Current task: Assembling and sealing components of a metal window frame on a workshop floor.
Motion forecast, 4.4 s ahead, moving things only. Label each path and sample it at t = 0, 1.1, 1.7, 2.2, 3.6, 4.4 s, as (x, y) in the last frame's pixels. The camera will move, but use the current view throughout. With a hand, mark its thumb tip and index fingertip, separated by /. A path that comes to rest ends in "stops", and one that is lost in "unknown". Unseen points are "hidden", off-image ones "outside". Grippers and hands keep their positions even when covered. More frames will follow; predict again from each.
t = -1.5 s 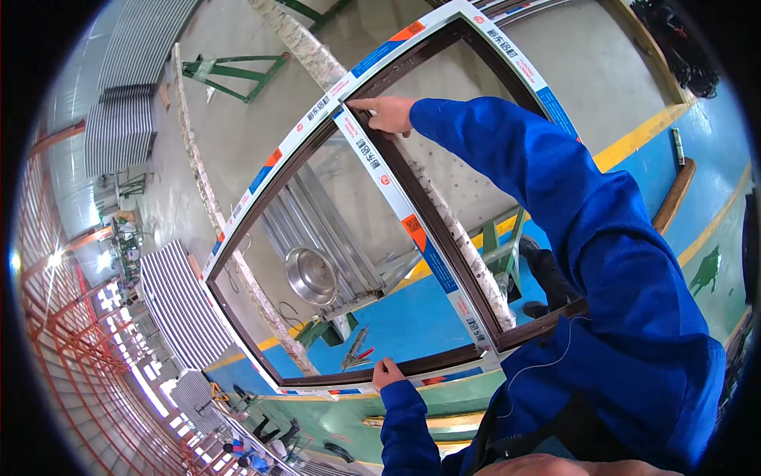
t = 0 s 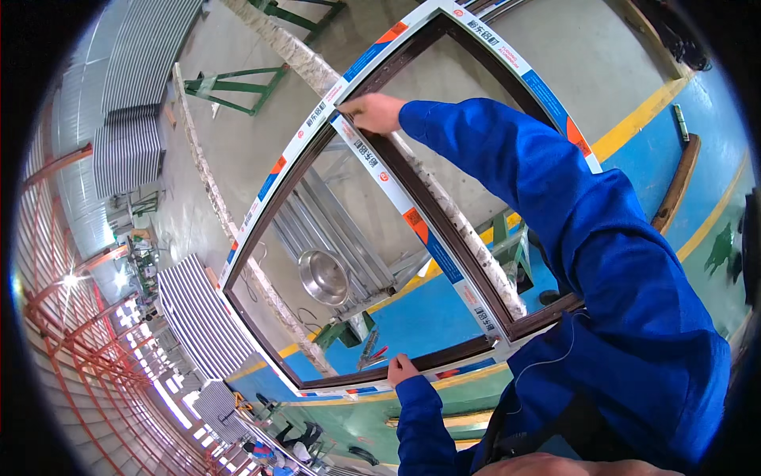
right hand: (360, 119)/(342, 111) (386, 133)/(356, 121) (382, 128)/(362, 115) (380, 127)/(364, 109) (378, 127)/(368, 116) (379, 119)/(359, 107)

